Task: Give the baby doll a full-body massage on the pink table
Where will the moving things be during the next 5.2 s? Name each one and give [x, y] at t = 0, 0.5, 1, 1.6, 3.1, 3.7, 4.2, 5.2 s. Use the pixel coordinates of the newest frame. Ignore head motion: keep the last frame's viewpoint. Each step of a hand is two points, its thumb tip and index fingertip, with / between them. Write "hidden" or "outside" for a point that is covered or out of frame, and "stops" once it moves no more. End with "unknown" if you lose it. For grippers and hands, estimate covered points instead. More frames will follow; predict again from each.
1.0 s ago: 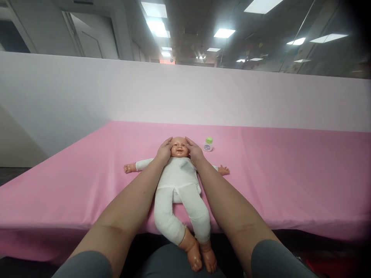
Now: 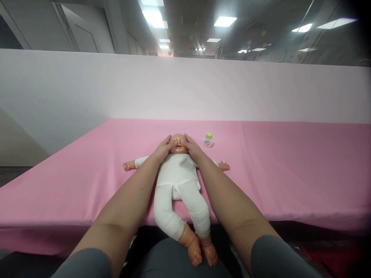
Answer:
left hand: [177, 141]/[171, 134] [179, 146]/[176, 141] [175, 143]/[174, 142] [178, 145]/[174, 143] [178, 145]/[173, 142] [176, 144]/[173, 142] [171, 139]/[174, 142] [170, 138]/[173, 143]
right hand: [181, 141]/[184, 133] [178, 147]/[185, 135] [179, 144]/[180, 140] stops

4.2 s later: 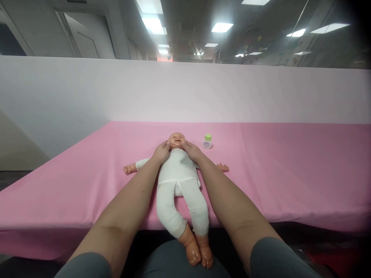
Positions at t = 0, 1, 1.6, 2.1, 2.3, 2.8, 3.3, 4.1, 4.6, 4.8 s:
left hand: [171, 140]/[174, 143] [169, 140]/[173, 144] [177, 146]/[174, 143] unknown
right hand: [181, 141]/[179, 142] [185, 140]/[181, 143] [177, 148]/[182, 143] [181, 143]/[180, 141] [184, 140]/[180, 143] [178, 146]/[181, 142] [178, 146]/[181, 143] [183, 141]/[181, 142] [179, 145]/[180, 142] [180, 144]/[180, 141]

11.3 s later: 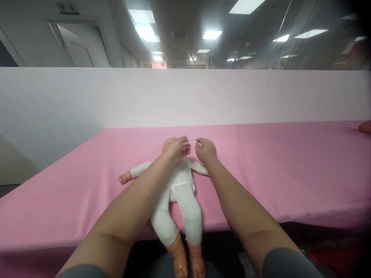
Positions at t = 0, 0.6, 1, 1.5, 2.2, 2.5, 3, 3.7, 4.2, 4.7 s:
left hand: [189, 136]/[188, 141] [198, 135]/[200, 139] [197, 133]/[200, 137] [165, 139]/[176, 142] [152, 142]/[169, 143] [154, 142]/[172, 144] [155, 142]/[174, 142] [157, 147]/[168, 143] [151, 145]/[166, 142] [159, 145]/[175, 144]
right hand: [198, 144]/[196, 141] [200, 149]/[202, 138] [203, 151]/[202, 138] [176, 156]/[175, 142] [154, 187]/[154, 160] [160, 172]/[164, 153] [157, 179]/[158, 155] [159, 182]/[155, 161] [160, 177]/[161, 157] [158, 179]/[158, 156]

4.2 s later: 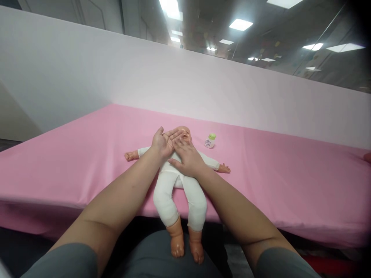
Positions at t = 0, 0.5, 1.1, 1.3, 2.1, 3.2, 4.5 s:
left hand: [163, 127]/[178, 128] [170, 129]/[187, 131] [162, 125]/[177, 128] [167, 126]/[184, 130] [168, 127]/[182, 129] [172, 126]/[186, 130] [174, 132]/[174, 136]
right hand: [168, 160]/[171, 141] [167, 162]/[169, 140] [165, 170]/[165, 146] [164, 170]/[167, 142] [165, 167]/[165, 144] [167, 163]/[170, 139] [184, 148]/[186, 139]

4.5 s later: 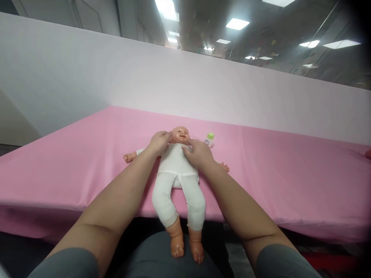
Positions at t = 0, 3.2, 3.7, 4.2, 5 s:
baby doll in white outfit: [179, 170] [178, 157] stops
left hand: [171, 132]/[172, 137] [142, 133]/[143, 136] unknown
right hand: [182, 148]/[184, 139] [210, 143]/[209, 143] [211, 145]/[214, 144] stops

